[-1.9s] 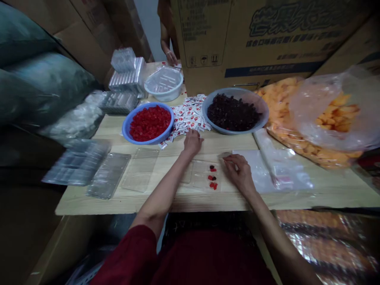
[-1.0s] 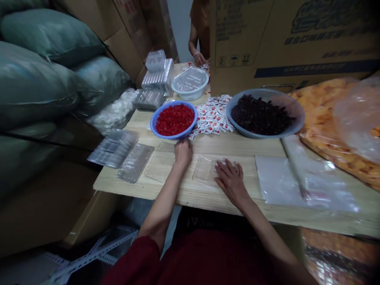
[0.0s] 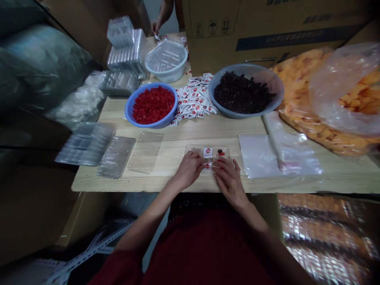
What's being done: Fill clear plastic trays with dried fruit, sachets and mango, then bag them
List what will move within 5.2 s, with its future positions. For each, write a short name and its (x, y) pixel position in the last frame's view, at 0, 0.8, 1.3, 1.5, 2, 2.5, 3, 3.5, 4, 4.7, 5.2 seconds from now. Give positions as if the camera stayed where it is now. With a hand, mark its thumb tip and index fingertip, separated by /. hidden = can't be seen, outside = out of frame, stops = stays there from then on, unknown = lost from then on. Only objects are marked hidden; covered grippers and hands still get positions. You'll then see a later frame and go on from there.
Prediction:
orange mango pieces: hidden hidden hidden hidden (313, 121) (199, 162) (200, 159) (195, 155) (191, 155) (190, 157) (190, 159)
left hand: (205, 165)/(205, 168) (191, 157)/(190, 151) unknown
right hand: (218, 175)/(211, 169) outside unknown

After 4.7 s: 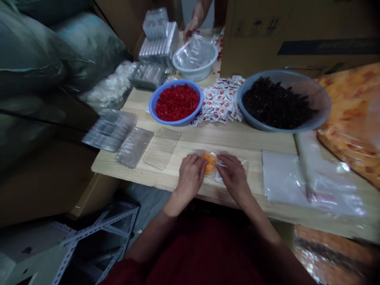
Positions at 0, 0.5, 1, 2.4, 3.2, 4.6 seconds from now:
clear plastic compartment tray: (224, 168) (224, 168) (224, 168) (224, 168) (225, 166) (212, 167)
white and red sachet: (226, 159) (226, 159) (226, 159) (226, 159) (227, 158) (211, 158)
orange mango pieces: (209, 162) (208, 163) (208, 163) (208, 163) (211, 161) (199, 171)
clear plastic tray lid: (162, 148) (162, 148) (162, 146) (205, 181) (225, 166) (212, 167)
left hand: (212, 166)/(215, 164) (174, 152)/(173, 150) (174, 148)/(172, 152) (176, 168)/(189, 162) (210, 154)/(205, 154) (206, 172)/(205, 165)
right hand: (220, 164)/(215, 158) (236, 176)/(234, 165) (220, 178)/(216, 171) (233, 178)/(236, 165) (247, 170)/(252, 159) (273, 174)/(280, 180)

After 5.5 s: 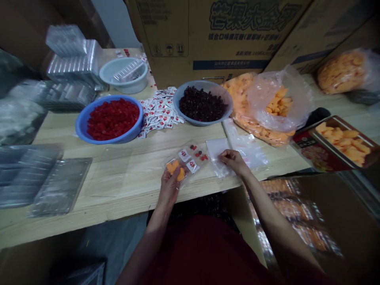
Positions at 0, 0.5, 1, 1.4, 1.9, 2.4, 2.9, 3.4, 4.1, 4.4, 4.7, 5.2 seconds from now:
clear plastic compartment tray: (186, 162) (200, 173) (201, 169) (205, 166) (212, 167) (217, 166) (219, 167) (210, 168) (182, 176) (175, 181) (173, 180) (169, 177)
white and red sachet: (184, 155) (199, 166) (202, 162) (204, 160) (210, 162) (214, 161) (211, 161) (208, 161) (179, 167) (172, 173) (171, 173) (164, 170)
white and red sachet: (192, 165) (205, 180) (209, 176) (212, 172) hidden hidden hidden hidden (186, 181) (179, 187) (177, 186) (173, 182)
orange mango pieces: (176, 169) (187, 180) (191, 175) (195, 174) (200, 175) (204, 174) (201, 176) (199, 178) (168, 184) (160, 189) (158, 188) (155, 188)
clear plastic tray lid: (186, 162) (200, 173) (201, 169) (205, 166) (212, 166) (217, 166) (219, 167) (210, 168) (182, 176) (175, 181) (173, 180) (169, 177)
clear plastic packaging bag: (221, 157) (221, 160) (222, 159) (223, 160) (224, 160) (227, 162) (226, 164) (222, 163) (221, 158) (216, 158) (198, 169) (199, 165)
left hand: (181, 167)/(179, 163) (193, 180)/(190, 171) (198, 173)/(194, 168) (200, 171)/(198, 168) (206, 173)/(203, 168) (210, 173)/(207, 170) (206, 176)/(206, 173) (204, 177)/(201, 173) (173, 186)/(173, 177) (163, 188)/(163, 180) stops
right hand: (218, 157)/(221, 160) (219, 155)/(219, 157) (213, 161)/(215, 164) (229, 175)/(227, 175) (220, 170)/(217, 167) (217, 179)/(213, 179) (206, 171)/(203, 175) (211, 173)/(208, 174) (220, 161)/(218, 160) (208, 163)/(209, 161) (191, 172)/(189, 163) (203, 175)/(203, 163)

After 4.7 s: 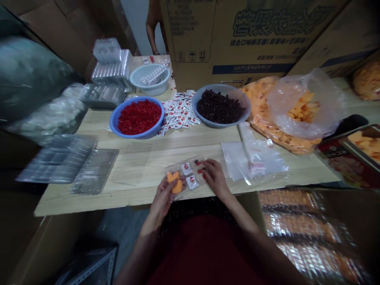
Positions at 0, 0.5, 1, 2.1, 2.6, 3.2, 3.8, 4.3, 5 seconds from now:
clear plastic compartment tray: (188, 176) (184, 172) (180, 177) (181, 174) (190, 184) (192, 184) (194, 185) (198, 184) (203, 175)
white and red sachet: (186, 169) (181, 165) (177, 170) (178, 167) (187, 176) (191, 177) (192, 177) (196, 176) (200, 169)
white and red sachet: (192, 182) (188, 177) (185, 182) (187, 178) (195, 190) (198, 192) (198, 192) (202, 191) (209, 180)
orange mango pieces: (175, 181) (171, 181) (167, 186) (170, 184) (176, 194) (180, 194) (181, 193) (184, 191) (192, 186)
clear plastic tray lid: (188, 176) (184, 172) (180, 177) (181, 174) (190, 184) (192, 184) (194, 185) (198, 184) (203, 175)
clear plastic packaging bag: (213, 168) (213, 164) (209, 166) (208, 167) (207, 173) (210, 172) (211, 172) (214, 173) (206, 174)
left hand: (179, 180)/(178, 174) (179, 180)/(177, 175) (174, 186)/(173, 178) (176, 183)/(176, 176) (184, 195)/(182, 185) (186, 194)/(186, 186) (188, 193)/(188, 186) (192, 191)/(192, 184) (201, 185)/(200, 182)
right hand: (205, 170)/(204, 161) (217, 175)/(218, 163) (218, 174)/(217, 178) (214, 172)/(215, 177) (217, 169)/(217, 171) (214, 168)/(214, 167) (214, 171)/(212, 171) (208, 174)/(204, 174) (204, 195)/(200, 198)

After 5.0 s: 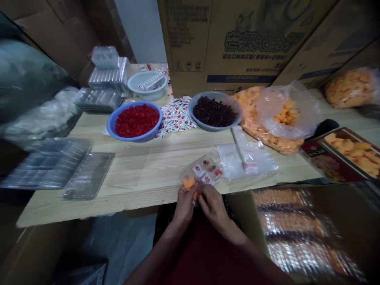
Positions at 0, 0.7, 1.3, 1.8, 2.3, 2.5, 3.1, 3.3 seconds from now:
clear plastic compartment tray: (201, 175) (202, 171) (201, 180) (206, 178) (258, 206) (264, 203) (315, 218) (317, 226)
orange mango pieces: (191, 186) (192, 178) (188, 186) (194, 185) (250, 206) (255, 199) (307, 209) (312, 216)
clear plastic tray lid: (201, 175) (202, 171) (201, 180) (206, 178) (258, 206) (264, 203) (315, 218) (317, 226)
clear plastic packaging bag: (204, 173) (201, 172) (198, 181) (202, 180) (256, 208) (262, 205) (312, 217) (317, 227)
left hand: (200, 185)/(199, 182) (185, 181)/(189, 187) (172, 190)/(167, 180) (176, 204)/(181, 178) (228, 201)/(238, 196) (247, 200)/(254, 191) (299, 207)/(306, 201) (308, 212)/(313, 214)
right hand: (203, 195)/(199, 197) (186, 198)/(183, 200) (195, 205)/(185, 198) (194, 205)/(186, 205) (265, 244)/(271, 216) (323, 240)/(325, 226) unknown

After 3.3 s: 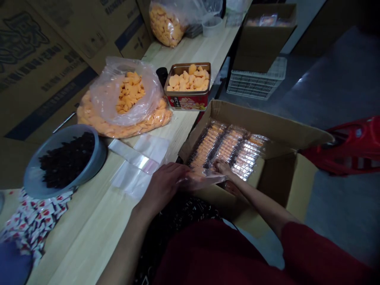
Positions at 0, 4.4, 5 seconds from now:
clear plastic compartment tray: hidden outside (91, 266)

